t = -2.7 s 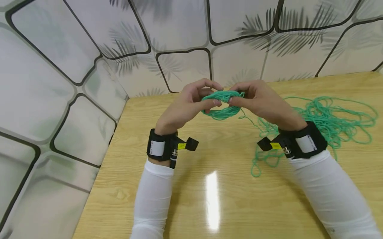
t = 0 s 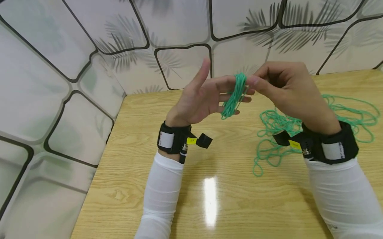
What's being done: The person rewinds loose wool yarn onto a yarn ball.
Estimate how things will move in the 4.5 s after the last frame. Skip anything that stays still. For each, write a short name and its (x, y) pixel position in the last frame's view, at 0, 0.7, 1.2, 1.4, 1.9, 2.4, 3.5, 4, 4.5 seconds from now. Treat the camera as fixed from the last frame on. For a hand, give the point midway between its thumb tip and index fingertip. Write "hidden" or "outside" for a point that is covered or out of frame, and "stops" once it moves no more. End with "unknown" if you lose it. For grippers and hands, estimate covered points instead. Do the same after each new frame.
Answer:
green yarn ball: (235, 96) (226, 75) (230, 92) (235, 99) (234, 83) (228, 92) (234, 100) (225, 76) (229, 102)
left hand: (227, 71) (217, 53) (229, 71) (237, 77) (228, 62) (228, 71) (232, 74) (208, 54) (228, 77)
right hand: (250, 86) (232, 100) (237, 106) (244, 89) (240, 89) (237, 96) (245, 83) (228, 106) (243, 91)

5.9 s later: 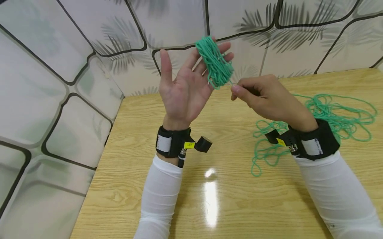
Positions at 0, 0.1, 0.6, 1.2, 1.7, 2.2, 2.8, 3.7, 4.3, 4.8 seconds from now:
green yarn ball: (214, 62) (210, 63) (238, 104) (222, 89) (229, 78) (222, 84) (223, 64) (235, 80) (230, 91) (232, 84)
left hand: (193, 49) (197, 51) (231, 81) (223, 74) (212, 60) (221, 68) (201, 50) (222, 60) (231, 76) (229, 78)
right hand: (235, 94) (234, 98) (252, 77) (237, 95) (239, 92) (238, 94) (242, 88) (245, 84) (245, 86) (240, 82)

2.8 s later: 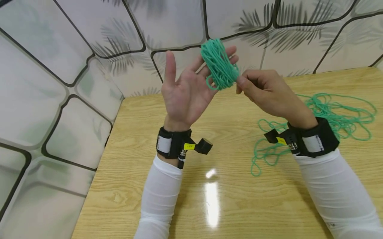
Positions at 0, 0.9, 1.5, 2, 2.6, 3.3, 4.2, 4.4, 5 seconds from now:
green yarn ball: (220, 64) (232, 80) (227, 91) (228, 84) (231, 93) (229, 87) (230, 82) (232, 82) (233, 84)
left hand: (197, 50) (219, 61) (228, 76) (226, 78) (233, 91) (224, 75) (219, 77) (227, 81) (229, 76)
right hand: (240, 88) (242, 84) (242, 86) (238, 82) (233, 84) (236, 76) (239, 72) stops

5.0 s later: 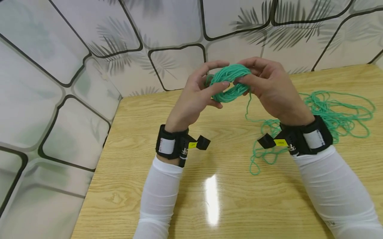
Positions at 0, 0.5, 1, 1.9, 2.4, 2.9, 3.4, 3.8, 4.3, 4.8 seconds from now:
green yarn ball: (230, 83) (226, 88) (219, 90) (219, 86) (224, 71) (211, 64) (222, 67) (220, 72) (222, 76) (219, 69)
left hand: (227, 75) (227, 82) (221, 77) (218, 68) (199, 47) (172, 54) (192, 56) (206, 56) (211, 58) (192, 56)
right hand: (239, 73) (235, 80) (258, 90) (246, 91) (231, 99) (222, 106) (239, 81) (238, 69) (243, 66) (223, 82)

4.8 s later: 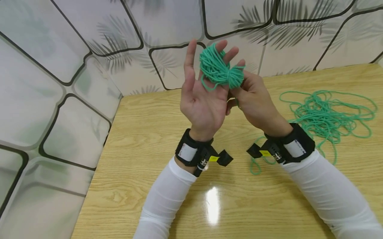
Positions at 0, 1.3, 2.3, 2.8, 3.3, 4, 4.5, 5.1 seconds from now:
green yarn ball: (220, 68) (248, 51) (218, 68) (238, 80) (238, 102) (226, 78) (257, 86) (238, 87)
left hand: (193, 55) (215, 58) (221, 70) (232, 85) (236, 98) (227, 77) (235, 83) (226, 78)
right hand: (224, 81) (256, 58) (230, 94) (238, 89) (244, 88) (233, 102) (247, 84) (250, 79)

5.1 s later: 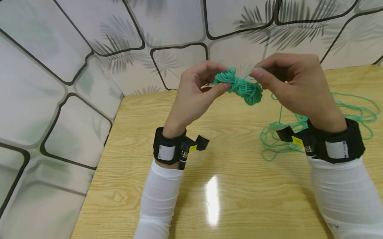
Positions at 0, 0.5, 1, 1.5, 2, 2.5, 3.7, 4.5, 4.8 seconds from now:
green yarn ball: (239, 86) (226, 66) (239, 79) (230, 89) (216, 70) (234, 65) (232, 86) (232, 89) (243, 88)
left hand: (227, 78) (217, 64) (220, 64) (225, 82) (216, 71) (217, 69) (225, 84) (232, 88) (232, 89)
right hand: (252, 79) (235, 98) (245, 84) (248, 84) (240, 92) (239, 86) (248, 77) (244, 82) (242, 85)

